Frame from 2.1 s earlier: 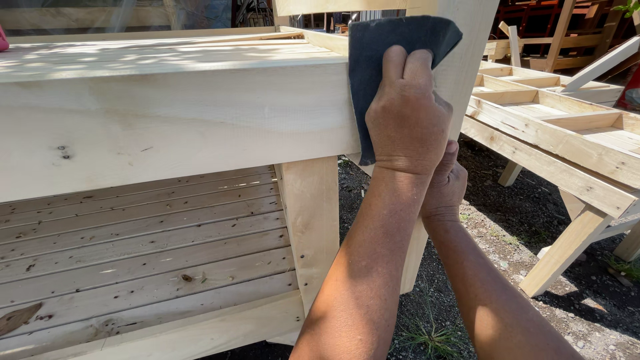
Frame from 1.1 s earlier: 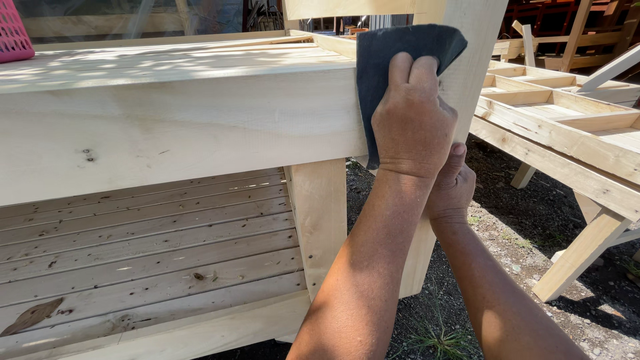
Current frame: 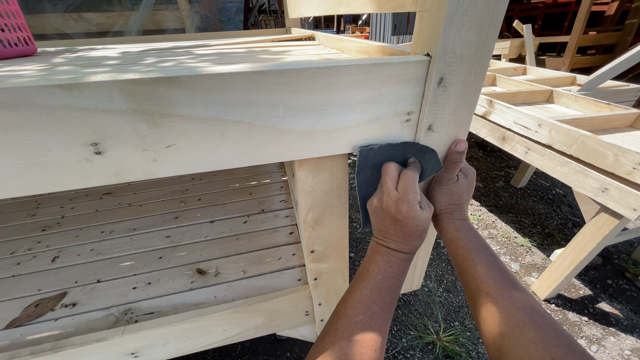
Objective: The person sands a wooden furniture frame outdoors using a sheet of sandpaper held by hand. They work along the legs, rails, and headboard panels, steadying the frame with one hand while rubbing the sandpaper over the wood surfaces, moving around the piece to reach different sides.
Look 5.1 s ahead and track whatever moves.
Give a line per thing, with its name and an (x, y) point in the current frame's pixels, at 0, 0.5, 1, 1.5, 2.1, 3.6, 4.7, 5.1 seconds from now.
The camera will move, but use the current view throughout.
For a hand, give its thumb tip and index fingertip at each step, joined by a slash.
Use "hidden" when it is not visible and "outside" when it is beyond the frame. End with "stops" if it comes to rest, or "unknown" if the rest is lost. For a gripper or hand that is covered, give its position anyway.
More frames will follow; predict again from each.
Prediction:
dark gray sandpaper sheet: (382, 170) (385, 131) (393, 103) (375, 197) (359, 78) (136, 111) outside outside
left hand: (413, 183)/(414, 164) (419, 147)/(421, 126) (429, 124)/(432, 103) (403, 204)/(411, 190) (385, 93)/(401, 45) (203, 127)/(186, 73) (49, 151)/(9, 100) outside
right hand: (463, 144)/(429, 161) (460, 143)/(429, 160) (464, 142)/(430, 158) (462, 142)/(431, 162) (461, 144)/(434, 164) (268, 113)/(259, 66) (80, 74)/(121, 95) (98, 82)/(131, 96)

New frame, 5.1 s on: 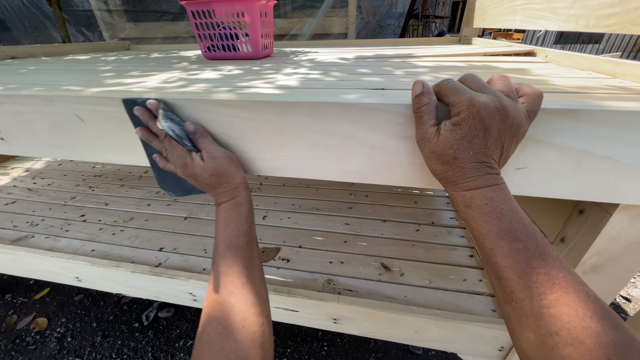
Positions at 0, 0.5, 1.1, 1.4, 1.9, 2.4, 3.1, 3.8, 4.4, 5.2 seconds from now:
dark gray sandpaper sheet: (160, 146) (132, 124) (212, 127) (404, 127) (290, 141) (404, 129) (336, 119) (382, 122) (284, 121) (114, 130)
left hand: (185, 118)/(141, 101) (153, 95)/(117, 66) (241, 104)/(205, 67) (454, 130)/(441, 81) (331, 112)/(298, 83) (450, 141)/(457, 95) (390, 129)/(384, 85) (425, 144)/(441, 98) (334, 143)/(329, 100) (139, 105)/(103, 80)
right hand: (425, 95)/(434, 108) (439, 81)/(441, 105) outside/(614, 100) outside/(625, 69) outside outside/(629, 67) outside/(605, 102) (633, 90)/(601, 114) (537, 101)/(541, 126) (488, 96)/(501, 123)

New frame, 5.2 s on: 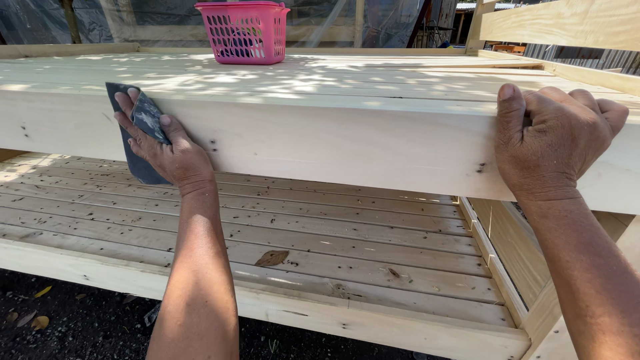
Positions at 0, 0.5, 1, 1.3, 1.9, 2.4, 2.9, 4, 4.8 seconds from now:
dark gray sandpaper sheet: (142, 132) (201, 126) (373, 141) (159, 132) (230, 112) (419, 142) (492, 135) (323, 128) (256, 135)
left hand: (167, 108)/(134, 84) (245, 135)/(227, 100) (409, 174)/(420, 127) (185, 116)/(154, 89) (275, 113)/(256, 73) (452, 167)/(469, 122) (538, 152)/(538, 95) (361, 111)/(336, 73) (288, 105)/(247, 79)
right hand: (513, 109)/(523, 135) (514, 111)/(521, 136) (512, 106)/(514, 134) (509, 105)/(516, 137) (523, 91)/(495, 123) (537, 108)/(507, 116) outside outside (530, 132)/(550, 121)

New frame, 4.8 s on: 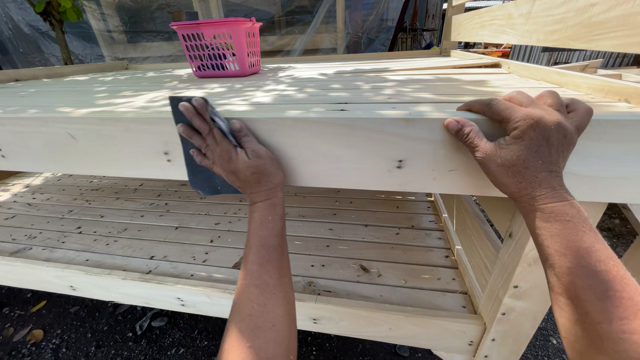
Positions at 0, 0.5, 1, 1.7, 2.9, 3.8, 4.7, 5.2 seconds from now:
dark gray sandpaper sheet: (204, 146) (122, 150) (151, 123) (432, 127) (414, 128) (539, 118) (635, 237) (624, 256)
left hand: (232, 117)/(190, 95) (146, 123)/(110, 101) (191, 117)/(169, 86) (480, 142)/(482, 83) (516, 109)/(504, 89) outside/(630, 66) outside outside
right hand: (452, 129)/(472, 118) (372, 137)/(395, 120) (357, 131)/(386, 120) outside/(634, 42) outside outside outside outside

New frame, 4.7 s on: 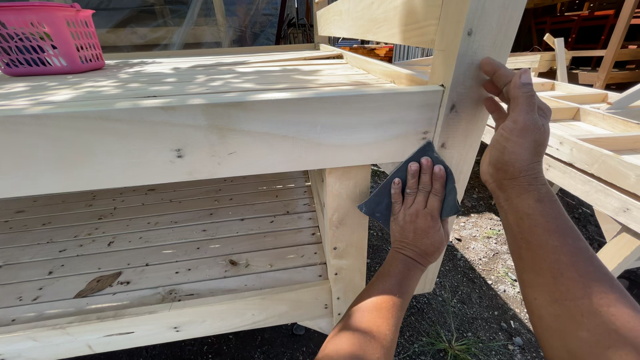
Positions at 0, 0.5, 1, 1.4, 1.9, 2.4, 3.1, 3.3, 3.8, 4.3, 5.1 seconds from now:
dark gray sandpaper sheet: (408, 188) (405, 204) (407, 202) (436, 67) (433, 39) (472, 27) outside outside outside outside outside
left hand: (449, 202)/(438, 162) (448, 211)/(437, 173) (451, 215)/(438, 175) (496, 70)/(458, 20) (494, 22)/outside (522, 41)/outside outside outside outside outside outside
right hand: (529, 76)/(488, 67) (527, 80)/(486, 68) (537, 79)/(490, 69) (566, 67)/(518, 46) (515, 17)/(497, 10) outside (521, 26)/(488, 45) (515, 42)/(484, 63) outside outside outside

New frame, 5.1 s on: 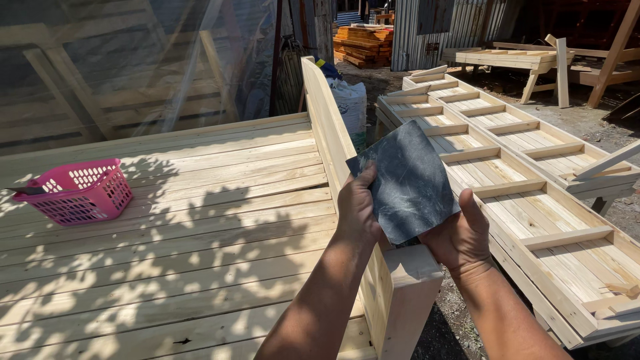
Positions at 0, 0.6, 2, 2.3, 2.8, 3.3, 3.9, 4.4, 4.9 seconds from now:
dark gray sandpaper sheet: (404, 182) (384, 210) (428, 253) (421, 265) (403, 247) (398, 251) (420, 281) (415, 221) (408, 277)
left hand: (372, 159)/(384, 154) (331, 166)/(347, 161) (409, 189)/(382, 173) (437, 208)/(406, 190) (402, 197)/(382, 196) (395, 199)/(374, 191) (377, 189)/(357, 193) (351, 193)/(346, 188) (394, 203)/(378, 198)
right hand: (467, 193)/(420, 179) (400, 221)/(371, 215) (431, 244)/(403, 248) (426, 249)/(403, 255) (409, 231)/(379, 240) (408, 243)/(376, 248) (425, 270)/(388, 263) (439, 251)/(401, 229) (414, 262)/(379, 264)

